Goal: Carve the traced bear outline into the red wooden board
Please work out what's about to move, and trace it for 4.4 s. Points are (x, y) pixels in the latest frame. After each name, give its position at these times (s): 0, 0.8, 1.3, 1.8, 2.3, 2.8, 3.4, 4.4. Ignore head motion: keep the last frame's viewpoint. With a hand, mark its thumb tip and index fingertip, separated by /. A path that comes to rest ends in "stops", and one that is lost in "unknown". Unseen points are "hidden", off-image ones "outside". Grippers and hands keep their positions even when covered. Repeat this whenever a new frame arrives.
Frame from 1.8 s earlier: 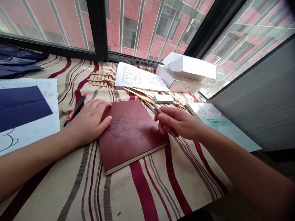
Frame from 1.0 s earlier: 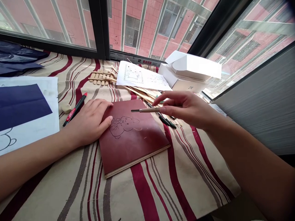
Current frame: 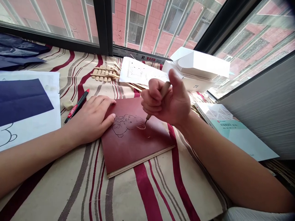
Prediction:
wooden-handled carving knife: (157, 101) (159, 106) (160, 107) (160, 107) (157, 109) (157, 102) (162, 114) (159, 125)
right hand: (179, 53)/(164, 100) (165, 78)/(173, 103) (166, 79)/(174, 102) (172, 72)/(176, 102) (164, 84)/(172, 103) (166, 69)/(168, 95) (175, 97)/(180, 112) (161, 112)/(185, 133)

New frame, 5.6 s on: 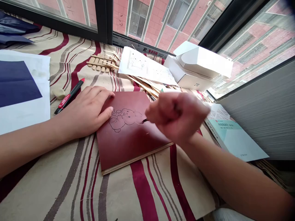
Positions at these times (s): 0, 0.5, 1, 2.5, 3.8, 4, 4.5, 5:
wooden-handled carving knife: (159, 115) (161, 104) (167, 113) (162, 100) (158, 103) (160, 102) (165, 117) (159, 116)
right hand: (164, 100)/(178, 116) (185, 63)/(178, 97) (183, 94)/(192, 116) (172, 71)/(177, 93) (166, 79)/(178, 97) (166, 75)/(178, 97) (181, 106)/(187, 117) (161, 105)/(180, 117)

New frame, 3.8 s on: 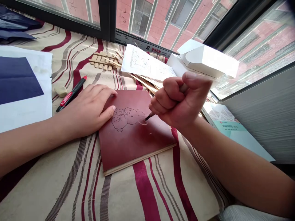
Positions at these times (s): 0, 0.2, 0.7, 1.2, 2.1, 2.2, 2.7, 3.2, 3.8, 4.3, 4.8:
wooden-handled carving knife: (165, 103) (166, 102) (172, 118) (165, 116) (173, 119) (170, 123) (168, 118) (164, 100) (170, 109) (168, 98) (175, 103)
right hand: (176, 78)/(185, 97) (176, 73)/(185, 97) (191, 107)/(194, 118) (170, 105)/(188, 119) (195, 117)/(198, 126) (198, 131)/(199, 135) (177, 112)/(191, 126) (171, 67)/(181, 92) (182, 96)/(190, 110) (188, 49)/(182, 93) (208, 62)/(189, 102)

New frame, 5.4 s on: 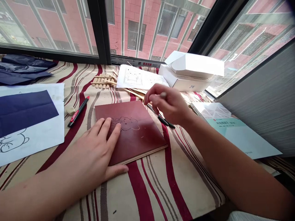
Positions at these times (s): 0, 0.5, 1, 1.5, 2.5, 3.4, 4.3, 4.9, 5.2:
red wooden board: (130, 132) (129, 132) (123, 131) (123, 127) (125, 140) (122, 144) stops
wooden-handled carving knife: (157, 100) (148, 105) (159, 109) (158, 109) (161, 107) (113, 113) (119, 113) (117, 113) (115, 114)
left hand: (127, 167)/(118, 127) (121, 159)/(126, 125) (94, 126)/(97, 108) (98, 125)/(97, 109) (88, 142)/(104, 114) (89, 140)/(103, 117) stops
right hand: (146, 98)/(144, 103) (139, 107)/(134, 104) (150, 114)/(147, 113) (149, 111)/(147, 112) (147, 95)/(142, 103) (96, 61)/(116, 99) (110, 66)/(124, 103) (111, 59)/(123, 103) (104, 64)/(120, 105)

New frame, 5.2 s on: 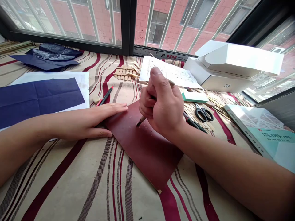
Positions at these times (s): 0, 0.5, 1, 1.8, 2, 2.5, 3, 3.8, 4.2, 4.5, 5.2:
wooden-handled carving knife: (152, 106) (148, 107) (152, 105) (153, 107) (152, 107) (152, 110) (151, 112) (150, 111) (151, 112) (151, 110) (152, 109)
left hand: (113, 132)/(127, 110) (113, 132)/(128, 109) (113, 131)/(127, 110) (113, 131)/(127, 110) (113, 130)/(127, 110) (112, 130)/(126, 109) (112, 129)/(126, 109) (112, 128)/(126, 109) (110, 129)/(127, 119) (124, 137)/(142, 122) (127, 137)/(145, 124)
right hand: (157, 38)/(157, 97) (151, 72)/(157, 91) (151, 56)/(159, 92) (136, 54)/(154, 106) (135, 52)/(151, 102) (132, 72)/(155, 108) (130, 83)/(152, 113) (128, 82)/(154, 108) (129, 88)/(152, 114) (128, 76)/(154, 108) (127, 77)/(155, 106)

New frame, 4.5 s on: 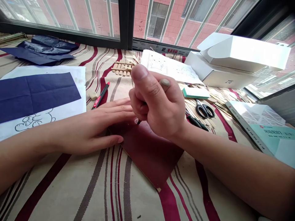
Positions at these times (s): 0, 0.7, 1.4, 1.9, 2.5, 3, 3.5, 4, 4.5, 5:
wooden-handled carving knife: (150, 105) (151, 104) (150, 99) (147, 101) (151, 98) (149, 104) (154, 99) (153, 101) (149, 103) (176, 113)
left hand: (122, 134)/(141, 119) (125, 135)/(144, 121) (125, 137)/(142, 118) (124, 138)/(141, 116) (126, 135)/(142, 119) (126, 138)/(145, 123) (126, 134)/(141, 116) (122, 132)/(135, 107) (121, 130)/(132, 109) (122, 131)/(133, 110)
right hand: (124, 66)/(153, 103) (123, 67)/(155, 101) (130, 41)/(152, 87) (145, 67)/(154, 86) (148, 43)/(157, 86) (108, 70)/(142, 111) (140, 36)/(160, 91) (140, 48)/(161, 91) (144, 60)/(153, 86) (169, 124)/(164, 126)

